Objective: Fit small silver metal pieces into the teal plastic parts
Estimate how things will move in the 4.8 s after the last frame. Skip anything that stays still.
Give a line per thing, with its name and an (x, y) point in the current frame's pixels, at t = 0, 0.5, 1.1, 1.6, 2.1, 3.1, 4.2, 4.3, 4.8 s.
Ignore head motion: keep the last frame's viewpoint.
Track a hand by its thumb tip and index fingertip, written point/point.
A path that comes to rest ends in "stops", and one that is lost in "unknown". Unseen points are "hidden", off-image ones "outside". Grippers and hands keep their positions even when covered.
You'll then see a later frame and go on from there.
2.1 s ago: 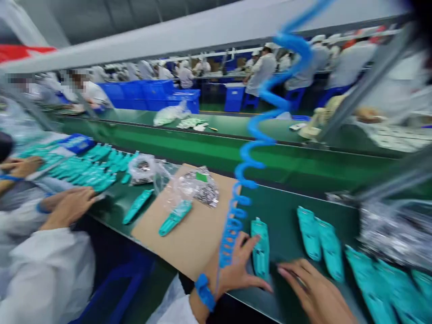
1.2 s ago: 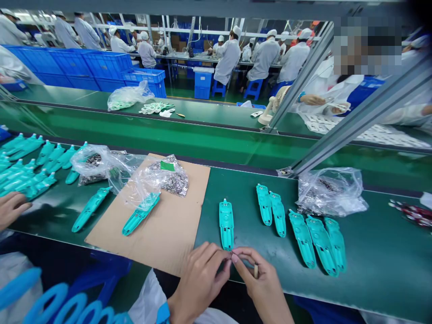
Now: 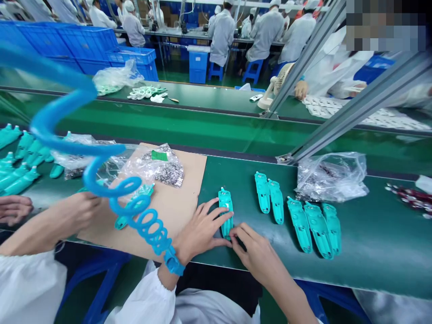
thin metal hand tool: hidden hidden (258, 241) (256, 243) (254, 243) (253, 248) (250, 212) (249, 212) (244, 216)
left hand: (231, 246)/(235, 215) (232, 248)/(235, 214) (244, 255)/(241, 216) (245, 255)/(240, 216) (245, 256)/(239, 216) (244, 251)/(240, 218) stops
right hand: (232, 237)/(230, 241) (235, 240)/(228, 242) (268, 231)/(266, 237) (266, 235)/(265, 243) (260, 234)/(258, 242) (256, 238)/(254, 247) (248, 209)/(248, 213) (248, 209)/(248, 213) (242, 209)/(242, 215)

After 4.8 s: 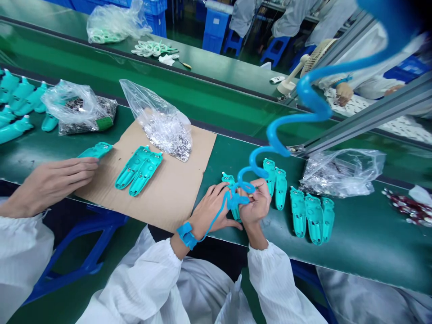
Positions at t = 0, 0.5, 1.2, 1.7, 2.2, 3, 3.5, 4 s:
left hand: (245, 227)/(238, 196) (243, 231)/(240, 188) (243, 231)/(238, 186) (244, 231)/(239, 183) (242, 232)/(239, 183) (242, 228)/(236, 180) stops
right hand: (251, 188)/(249, 194) (254, 188)/(254, 194) (252, 188)/(251, 194) (257, 187)/(254, 194) (263, 186)/(253, 194) unknown

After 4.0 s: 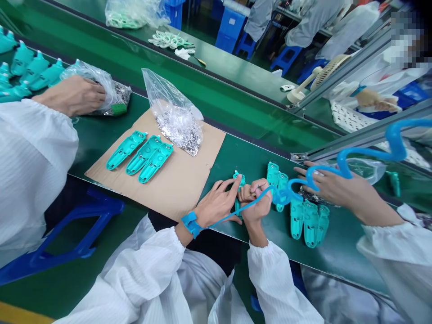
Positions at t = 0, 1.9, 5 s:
teal plastic shell: (239, 193) (247, 185) hidden
left hand: (245, 227)/(242, 175) (240, 207)/(249, 181) (151, 178)/(145, 165)

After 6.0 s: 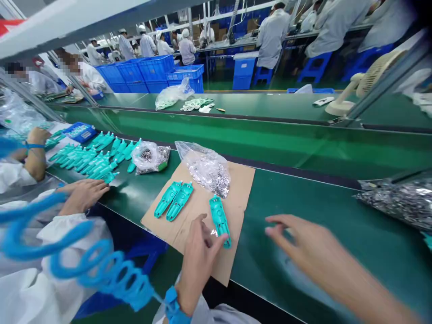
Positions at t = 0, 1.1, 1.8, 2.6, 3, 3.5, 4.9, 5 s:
teal plastic shell: (220, 221) (282, 240) (280, 238) (280, 238) (281, 239) (283, 238) (288, 239) (288, 238)
thin metal hand tool: hidden (305, 256) (319, 263) (335, 271) (314, 254) (330, 255) (310, 253) (310, 253)
small silver metal piece: (214, 232) (214, 232) (225, 231) (279, 242) (278, 234) (282, 239) stops
left hand: (221, 233)/(207, 215) (225, 286)/(221, 260) (211, 279)/(219, 284) (284, 243)/(289, 245) (274, 243)/(283, 231) (269, 243)/(288, 241) (282, 239)/(291, 231) (281, 238)/(291, 231)
right hand: (277, 225)/(278, 223) (299, 255)/(297, 250) (231, 244)/(224, 242) (321, 264)/(314, 267) (301, 246)/(295, 249) (304, 243)/(299, 244) (295, 244)/(286, 245) (295, 243)/(286, 245)

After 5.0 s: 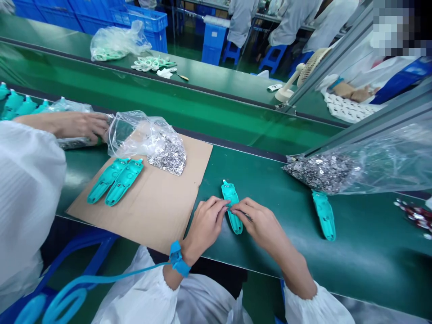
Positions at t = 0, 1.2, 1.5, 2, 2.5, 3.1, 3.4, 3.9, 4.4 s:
teal plastic shell: (232, 207) (239, 212) (240, 213) (239, 215) (237, 215) stops
thin metal hand tool: (246, 216) (248, 216) (250, 216) (249, 217) (257, 213) (266, 217) (265, 224) stops
small silver metal piece: (229, 207) (240, 208) (242, 206) (239, 209) (238, 207) hidden hidden hidden hidden
left hand: (226, 208)/(234, 201) (237, 209)/(246, 204) (237, 208)/(247, 204) (237, 210)/(247, 207) (237, 210)/(244, 204) (238, 219)/(245, 207) (239, 229)/(246, 209) (240, 222)/(243, 219) (245, 231)/(244, 206)
right hand: (236, 211)/(229, 213) (244, 216)/(238, 223) (246, 217)/(237, 218) (243, 215)/(240, 220) (242, 210)/(239, 205) (253, 213)/(244, 212) (248, 220)/(245, 222) (245, 217)/(241, 223) (247, 214)/(245, 220)

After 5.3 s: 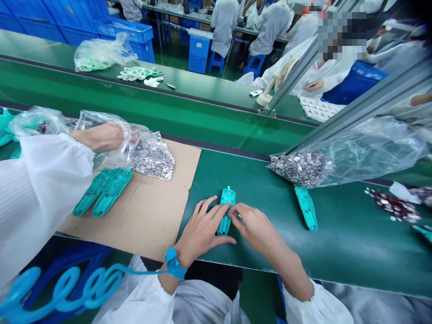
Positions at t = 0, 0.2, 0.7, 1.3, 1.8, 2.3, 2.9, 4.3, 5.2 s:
teal plastic shell: (225, 212) (225, 211) (225, 212) (225, 212) (224, 212) (225, 214) (231, 216) stops
thin metal hand tool: (239, 216) (239, 216) (238, 215) hidden hidden (249, 208) (250, 213) (244, 211) (239, 212)
left hand: (238, 246)/(233, 204) (238, 247)/(232, 203) (236, 247)/(231, 202) (238, 245)/(229, 200) (238, 249)/(229, 197) (236, 254)/(230, 200) (246, 255)/(237, 201) stops
right hand: (232, 214)/(232, 219) (231, 213)/(232, 218) (231, 214)/(231, 218) (233, 217)/(230, 216) (230, 217)/(229, 221) (233, 204)/(235, 215) (255, 203)/(255, 208) (244, 205)/(241, 210) (238, 208)/(235, 213)

